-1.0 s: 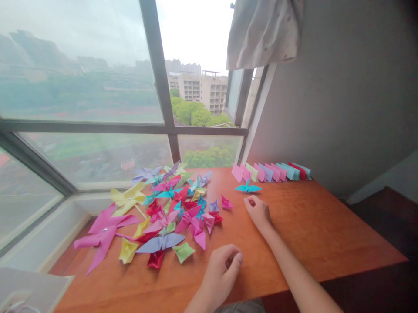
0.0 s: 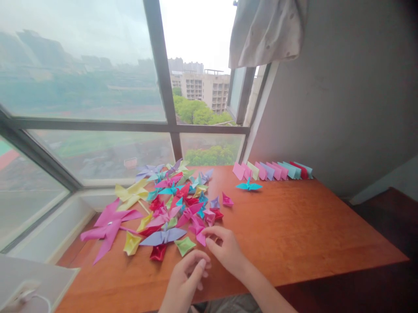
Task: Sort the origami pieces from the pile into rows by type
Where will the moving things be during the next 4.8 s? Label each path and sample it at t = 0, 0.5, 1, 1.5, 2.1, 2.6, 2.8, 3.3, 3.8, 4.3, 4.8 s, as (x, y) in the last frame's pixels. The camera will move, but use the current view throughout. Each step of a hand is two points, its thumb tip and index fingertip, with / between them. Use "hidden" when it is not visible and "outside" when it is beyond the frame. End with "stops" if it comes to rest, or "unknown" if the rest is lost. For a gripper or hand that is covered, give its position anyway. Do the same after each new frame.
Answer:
magenta paper crane: (199, 229) (215, 244) (230, 243) (230, 243) (234, 250) (230, 244) (229, 243) (228, 238) (256, 211) (267, 189) (266, 187)
left hand: (209, 262)/(211, 266) (216, 252)/(215, 262) (228, 251)/(229, 258) (228, 254)/(230, 263) (228, 259)/(226, 271) (221, 249)/(217, 262) (220, 248)/(217, 259) (219, 246)/(218, 256) (221, 250)/(221, 264) (224, 251)/(222, 265) (225, 251)/(222, 266)
right hand: (208, 241)/(201, 237) (226, 279)/(217, 274) (236, 256)/(233, 242) (234, 251)/(229, 244) (237, 245)/(236, 244) (243, 239)/(243, 240) (245, 238)/(244, 237) (242, 250)/(239, 247) (263, 218)/(263, 221) (272, 193)/(273, 193) (270, 189)/(270, 191)

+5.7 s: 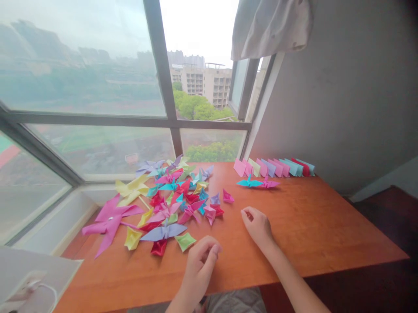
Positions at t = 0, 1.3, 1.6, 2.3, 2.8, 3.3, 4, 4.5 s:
lavender paper crane: (165, 231) (183, 237) (219, 243) (238, 261) (233, 236) (263, 218) (283, 185) (282, 183)
left hand: (219, 248)/(221, 256) (176, 246)/(177, 252) (211, 257)/(215, 259) (231, 268)/(226, 279) (230, 246)/(228, 255) (231, 254)/(230, 265) (230, 257)/(230, 269) (230, 257)/(229, 269)
right hand: (244, 211)/(243, 216) (239, 227)/(237, 233) (227, 251)/(223, 245) (249, 253)/(246, 248) (246, 253)/(243, 250) (269, 225)/(269, 230) (289, 187)/(288, 190) (286, 185)/(285, 187)

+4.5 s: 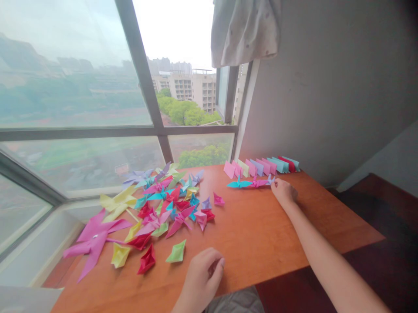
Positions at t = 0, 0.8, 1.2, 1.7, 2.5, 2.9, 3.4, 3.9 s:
light pink paper crane: (155, 222) (155, 222) (155, 222) (152, 222) (193, 231) (221, 251) (223, 259) (227, 269)
left hand: (222, 262)/(222, 274) (220, 260)/(222, 269) (188, 245)/(192, 237) (149, 228)/(147, 237) (186, 245)/(187, 253) (215, 264)/(218, 256) (220, 263)/(220, 274) (219, 284)/(223, 291)
right hand: (274, 183)/(274, 185) (257, 204)/(256, 207) (239, 230)/(238, 236) (239, 231)/(236, 236) (232, 237)/(225, 237) (225, 248)/(225, 248) (232, 247)/(230, 245) (232, 247)/(230, 247)

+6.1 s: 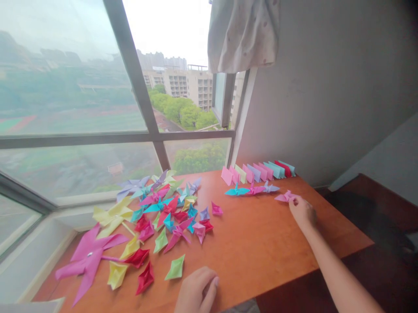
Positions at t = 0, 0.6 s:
light pink paper crane: (287, 197) (282, 189)
right hand: (292, 200)/(291, 200) (285, 189)/(285, 190)

